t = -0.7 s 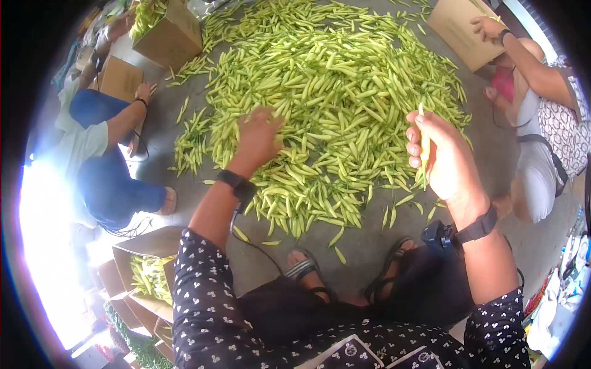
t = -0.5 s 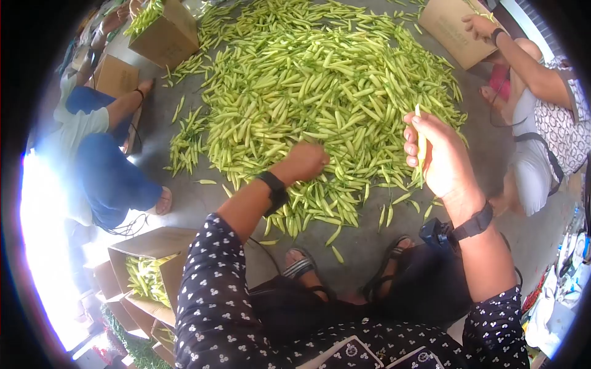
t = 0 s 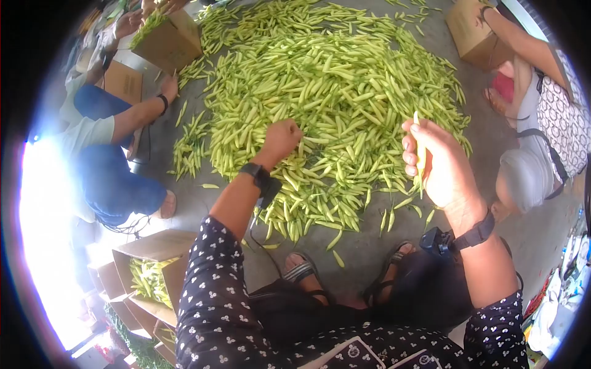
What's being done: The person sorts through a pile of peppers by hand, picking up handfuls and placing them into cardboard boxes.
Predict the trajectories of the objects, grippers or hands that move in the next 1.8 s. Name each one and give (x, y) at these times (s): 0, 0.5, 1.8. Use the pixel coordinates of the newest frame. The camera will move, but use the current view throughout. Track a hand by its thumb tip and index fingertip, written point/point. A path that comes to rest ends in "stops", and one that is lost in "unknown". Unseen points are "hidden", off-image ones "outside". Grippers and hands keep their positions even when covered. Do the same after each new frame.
left hand: (304, 138)/(299, 137) (296, 128)/(297, 126) (248, 164)/(258, 154)
right hand: (417, 126)/(404, 129) (427, 127)/(416, 129) (409, 134)/(398, 135)

